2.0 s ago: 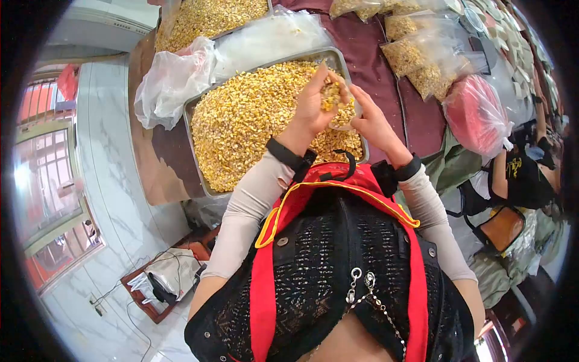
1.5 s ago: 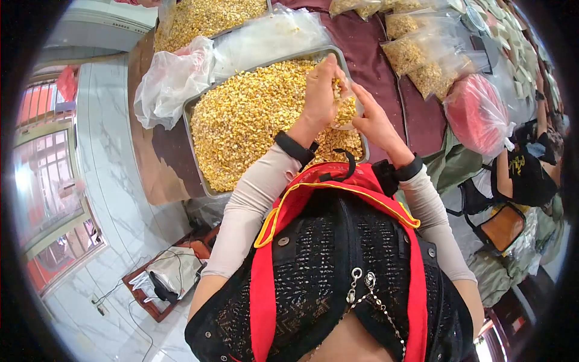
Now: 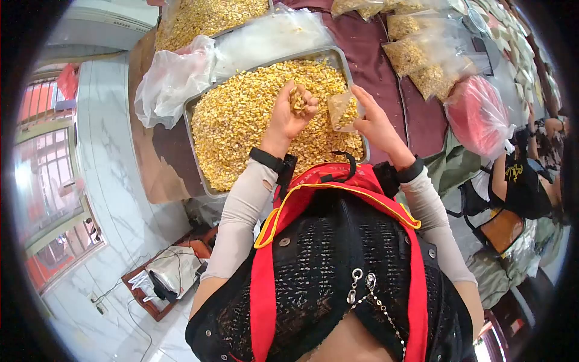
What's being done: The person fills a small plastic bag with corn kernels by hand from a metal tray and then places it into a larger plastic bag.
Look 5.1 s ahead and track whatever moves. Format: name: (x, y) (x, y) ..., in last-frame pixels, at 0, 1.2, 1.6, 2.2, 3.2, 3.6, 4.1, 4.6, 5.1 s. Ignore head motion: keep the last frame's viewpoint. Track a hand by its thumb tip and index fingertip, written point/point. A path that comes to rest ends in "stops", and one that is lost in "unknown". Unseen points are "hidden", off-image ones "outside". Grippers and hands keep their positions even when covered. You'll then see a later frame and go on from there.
small clear plastic bag of corn kernels: (343, 111) (345, 109) (346, 109) (347, 106) (344, 107) (344, 107) (352, 104) (352, 124) (361, 141)
left hand: (291, 82)/(299, 90) (317, 54)/(323, 68) (306, 95)/(306, 88) (308, 108)/(309, 105) (326, 62)/(332, 82) (295, 56)/(302, 73) (303, 102)/(304, 106) (351, 146)/(350, 103) (343, 145)/(348, 121)
right hand: (361, 120)/(354, 85) (363, 119)/(356, 84) (367, 117)/(360, 83) (367, 115)/(362, 82) (357, 118)/(356, 83) (359, 118)/(357, 83) (369, 118)/(367, 81) (372, 140)/(363, 98) (384, 156)/(375, 118)

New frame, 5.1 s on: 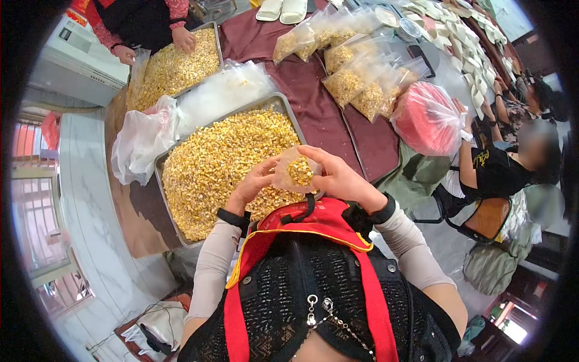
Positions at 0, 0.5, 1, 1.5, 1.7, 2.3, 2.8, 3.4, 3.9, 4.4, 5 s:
small clear plastic bag of corn kernels: (298, 171) (305, 172) (283, 160) (265, 149) (261, 140) (297, 169) (323, 170) (316, 149) (288, 137) (283, 132) (285, 138)
left hand: (283, 179)/(288, 157) (278, 156)/(286, 155) (244, 150)/(251, 142) (235, 149)/(238, 130) (259, 174)/(265, 153) (286, 182)/(290, 163) (304, 177)/(311, 158) (256, 150)/(258, 139) (258, 160)/(259, 155) (232, 142)/(238, 140) (242, 98)/(257, 112)
right hand: (317, 179)/(302, 148) (332, 177)/(318, 142) (313, 173)/(312, 126) (274, 179)/(270, 144) (268, 176)/(267, 140) (323, 163)/(317, 157) (346, 170)/(330, 152) (344, 152)/(325, 133) (307, 141)/(296, 118) (300, 139)/(293, 115) (297, 143)/(290, 116)

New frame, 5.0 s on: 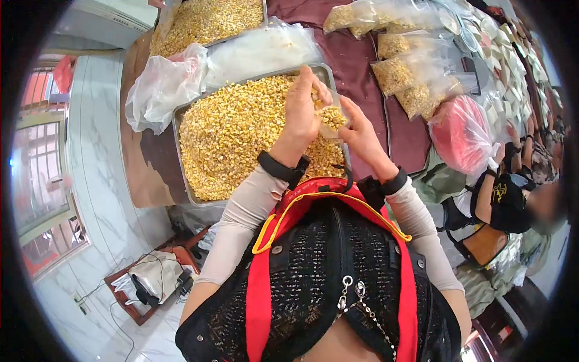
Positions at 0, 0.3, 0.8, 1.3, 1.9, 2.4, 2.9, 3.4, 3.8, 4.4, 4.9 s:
small clear plastic bag of corn kernels: (331, 120) (334, 120) (334, 113) (335, 114) (333, 114) (334, 117) (332, 119) (332, 116) (348, 107) (350, 112) (348, 113)
left hand: (301, 69)/(315, 88) (309, 68)/(321, 92) (278, 93)/(281, 97) (298, 144)/(296, 137) (262, 106)/(269, 103) (253, 106)/(261, 105) (301, 76)/(317, 84) (278, 72)/(292, 79) (288, 118)/(289, 112) (283, 115)/(283, 114) (299, 129)/(294, 126)
right hand: (344, 129)/(342, 98) (344, 129)/(341, 96) (348, 125)/(348, 95) (348, 127)/(347, 97) (344, 130)/(343, 98) (347, 130)/(349, 100) (344, 131)/(343, 99) (345, 130)/(346, 98) (360, 122)/(365, 89) (361, 126)/(366, 94) (360, 126)/(363, 94)

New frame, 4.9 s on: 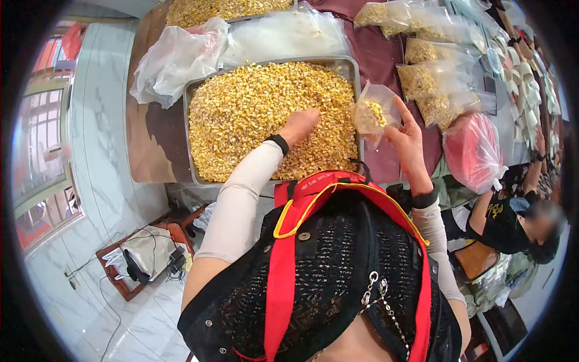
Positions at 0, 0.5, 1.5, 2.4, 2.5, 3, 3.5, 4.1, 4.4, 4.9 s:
small clear plastic bag of corn kernels: (374, 113) (362, 115) (359, 123) (391, 117) (403, 116) (430, 118) (430, 110) stops
left hand: (318, 120)/(314, 116) (303, 90)/(312, 93) (371, 83)/(379, 85) (304, 119)/(304, 115) (308, 124)/(309, 120) (308, 126)/(309, 123) (308, 126)/(309, 123) (298, 58)/(299, 56) (291, 50)/(289, 48) (277, 37)/(260, 29)
right hand: (388, 130)/(395, 98) (378, 134)/(383, 100) (370, 141)/(377, 105) (411, 133)/(419, 106) (423, 131)/(432, 107) (454, 126)/(455, 108) (462, 108)/(465, 100) (406, 127)/(405, 123) (360, 116)/(369, 101) (349, 115)/(359, 93)

